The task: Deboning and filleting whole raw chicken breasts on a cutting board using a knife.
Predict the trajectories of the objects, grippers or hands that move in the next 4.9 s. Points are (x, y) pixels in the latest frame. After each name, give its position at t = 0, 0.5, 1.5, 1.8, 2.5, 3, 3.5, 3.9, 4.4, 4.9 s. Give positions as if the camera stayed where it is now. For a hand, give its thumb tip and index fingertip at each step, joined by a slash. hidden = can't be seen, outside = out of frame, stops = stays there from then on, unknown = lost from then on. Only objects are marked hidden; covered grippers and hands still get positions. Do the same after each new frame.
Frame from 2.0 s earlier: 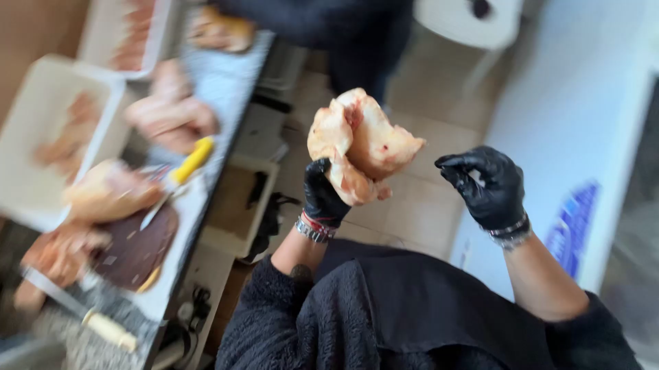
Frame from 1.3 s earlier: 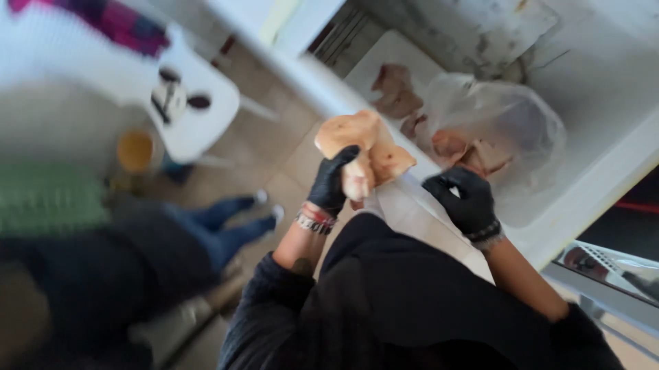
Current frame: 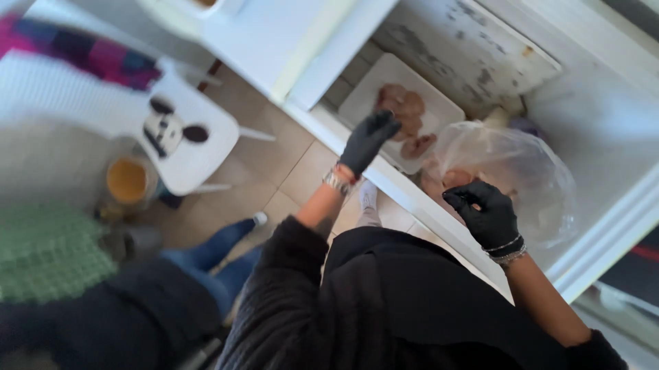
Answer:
left hand: (394, 127)/(391, 115) (202, 286)/(212, 266) outside outside outside outside outside outside outside outside
right hand: (450, 201)/(451, 193) (284, 304)/(283, 300) outside outside outside outside outside outside outside outside

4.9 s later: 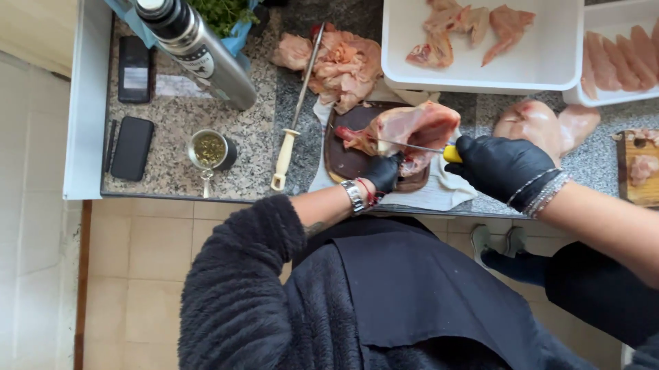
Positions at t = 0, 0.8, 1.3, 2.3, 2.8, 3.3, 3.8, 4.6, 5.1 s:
whole bone-in chicken breast: (417, 134) (426, 119) (412, 112) (412, 114) (420, 119) (412, 133) (373, 116) (393, 122) (402, 120)
yellow-handled knife: (443, 152) (470, 152) (444, 138) (408, 148) (493, 186) (405, 66) (392, 89) (412, 81) (441, 71)
left hand: (403, 153)/(402, 167) (403, 122)/(404, 134) (396, 120)/(390, 128) (379, 114)/(382, 122) (392, 124)/(387, 120) (480, 147)/(472, 139) (407, 158)/(401, 151) (370, 151)/(358, 143) (384, 156)/(369, 138)
right hand: (447, 167)/(471, 161) (472, 172)/(495, 166) (454, 148)/(467, 141) (407, 156)/(417, 148) (491, 204)/(494, 187) (424, 90)/(428, 67) (407, 118)/(413, 99) (416, 112)/(430, 82) (421, 108)/(436, 77)

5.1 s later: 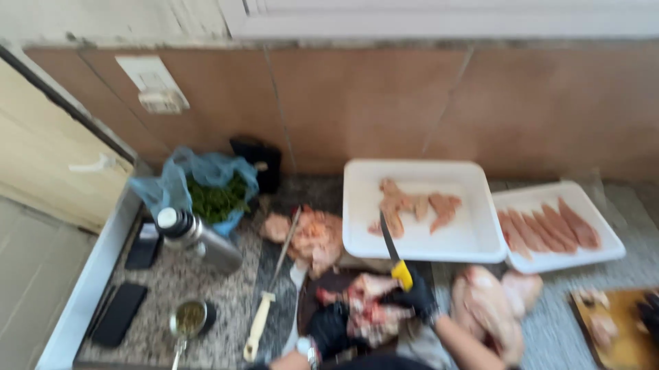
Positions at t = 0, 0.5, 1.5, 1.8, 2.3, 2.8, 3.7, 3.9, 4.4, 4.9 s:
yellow-handled knife: (397, 264) (409, 280) (389, 337) (390, 347) (417, 335) (403, 313) (398, 322) (398, 300) (382, 276) (360, 362)
chicken neck and backbone strip: hidden hidden hidden hidden hidden hidden hidden hidden (324, 342) (294, 338)
left hand: (356, 346)/(341, 326) (370, 341)/(369, 324) (374, 336)/(376, 345) (374, 330)/(376, 341) (345, 318)/(346, 289) (358, 318)/(364, 328) (353, 348)/(350, 330) (367, 337)/(359, 321) (323, 363)/(323, 359) (311, 357)/(312, 347)
right hand: (384, 298)/(393, 270) (407, 298)/(412, 283) (386, 347)/(398, 345) (384, 357)/(391, 357) (410, 349)/(413, 345) (405, 323)/(425, 318) (395, 348)/(408, 324) (389, 323)/(401, 303) (376, 290)/(391, 276) outside

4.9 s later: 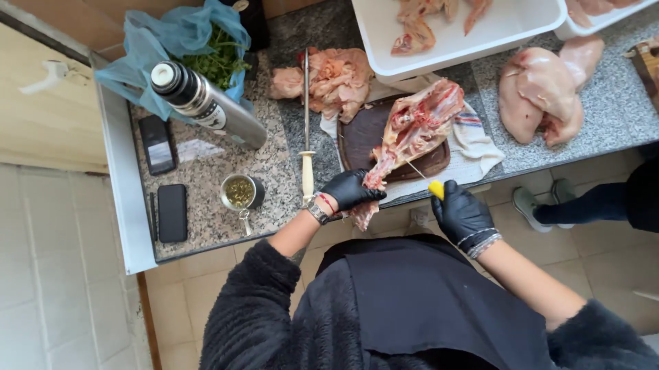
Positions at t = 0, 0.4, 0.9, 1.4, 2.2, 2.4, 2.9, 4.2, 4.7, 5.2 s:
whole bone-in chicken breast: (424, 119) (422, 124) (447, 120) (447, 120) (450, 122) (448, 131) (445, 143) (454, 153) (460, 153) (459, 148)
yellow-handled knife: (429, 183) (418, 172) (480, 167) (505, 159) (486, 122) (489, 114) (527, 155) (513, 155) (530, 202) (497, 186)
chicken neck and backbone strip: (373, 185) (378, 185) (401, 91) (437, 106) stops
left hand: (383, 195)/(376, 186) (380, 195)/(371, 184) (373, 87)/(353, 73) (385, 104)/(386, 89) (404, 116)/(403, 106) (417, 119)/(417, 113) (431, 142)/(434, 147) (451, 167)/(437, 153) (447, 146)/(441, 138) (452, 150)/(451, 144)
right hand: (433, 198)/(446, 189) (421, 185)/(432, 178) (486, 185)/(485, 184) (506, 182)/(499, 170) (484, 136)/(474, 131) (482, 128)/(473, 124) (534, 168)/(540, 159) (523, 174)/(528, 156) (530, 220)/(549, 206) (496, 205)/(515, 189)

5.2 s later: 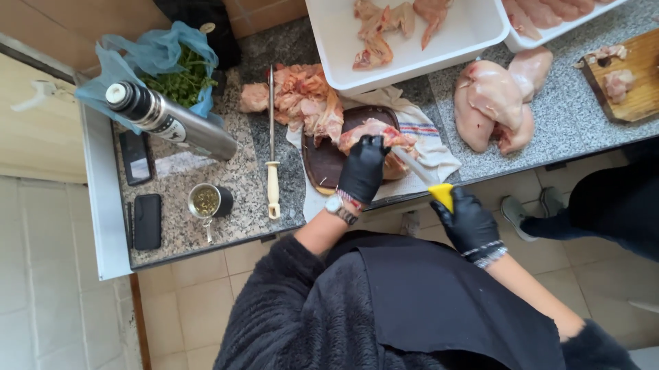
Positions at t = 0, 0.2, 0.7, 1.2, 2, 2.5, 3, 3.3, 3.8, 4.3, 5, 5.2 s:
whole bone-in chicken breast: (381, 147) (381, 151) (388, 152) (382, 151) (380, 152) (381, 152) (381, 150) (381, 152) (377, 156) (354, 150) (348, 149) (347, 146)
yellow-handled knife: (436, 187) (418, 162) (445, 130) (413, 114) (421, 118) (421, 116) (426, 116) (427, 118) (428, 122) (459, 134) (420, 150) (418, 147)
chicken neck and backbone strip: (325, 118) (325, 118) (325, 118) (325, 118) (319, 112) (281, 79) (283, 66) (289, 73) stops
left hand: (386, 152)/(387, 147) (384, 166)/(387, 155) (369, 164)/(375, 156) (368, 178)/(370, 178) (340, 128)/(325, 122) (312, 101)/(290, 75) (319, 112)/(313, 91) (399, 183)/(404, 151) (368, 181)/(374, 171) (365, 117)/(367, 117) (359, 173)/(363, 163) (366, 166)/(362, 164)
right hand: (434, 205)/(453, 190) (416, 179)/(434, 168) (435, 158)/(456, 140) (403, 149)/(416, 123) (406, 149)/(424, 129) (407, 145)/(423, 129) (409, 141)/(428, 129) (410, 140)/(427, 130) (407, 147)/(424, 130) (442, 155)/(454, 152) (415, 161)/(423, 157) (416, 159)/(419, 155)

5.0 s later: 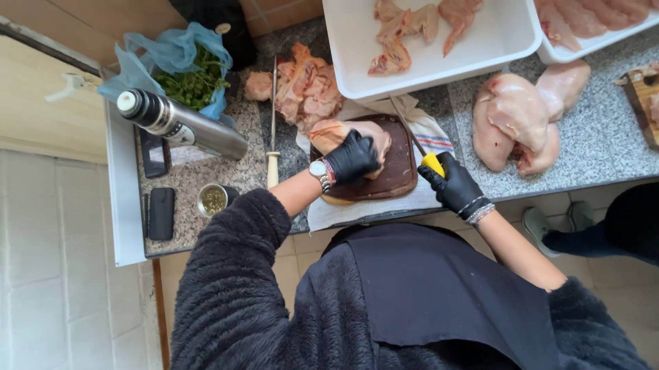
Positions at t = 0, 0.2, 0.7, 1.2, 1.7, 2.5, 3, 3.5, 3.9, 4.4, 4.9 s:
whole bone-in chicken breast: (355, 146) (355, 143) (361, 153) (360, 156) (359, 154) (358, 133) (374, 131) (371, 141) (373, 156) (371, 163) (385, 151)
yellow-handled knife: (426, 157) (425, 154) (395, 150) (397, 155) (428, 180) (389, 121) (398, 123) (400, 131) (400, 147) (427, 141) (435, 146)
left hand: (364, 172)/(369, 162) (371, 166)/(367, 164) (369, 139)/(369, 144) (367, 129)/(364, 141) (364, 126)/(359, 131) (364, 165)/(359, 153) (367, 141)/(370, 131) (393, 152)/(395, 153) (377, 146)/(368, 156) (370, 169)/(394, 141) (378, 145)/(375, 142)
right hand: (419, 168)/(430, 164) (420, 167)/(426, 161) (395, 158)/(402, 153) (397, 166)/(404, 163) (426, 186)/(435, 192) (389, 145)/(393, 129) (384, 155)/(399, 119) (381, 156)/(403, 119) (381, 170)/(402, 128) (411, 161)/(429, 142) (430, 155)/(439, 145)

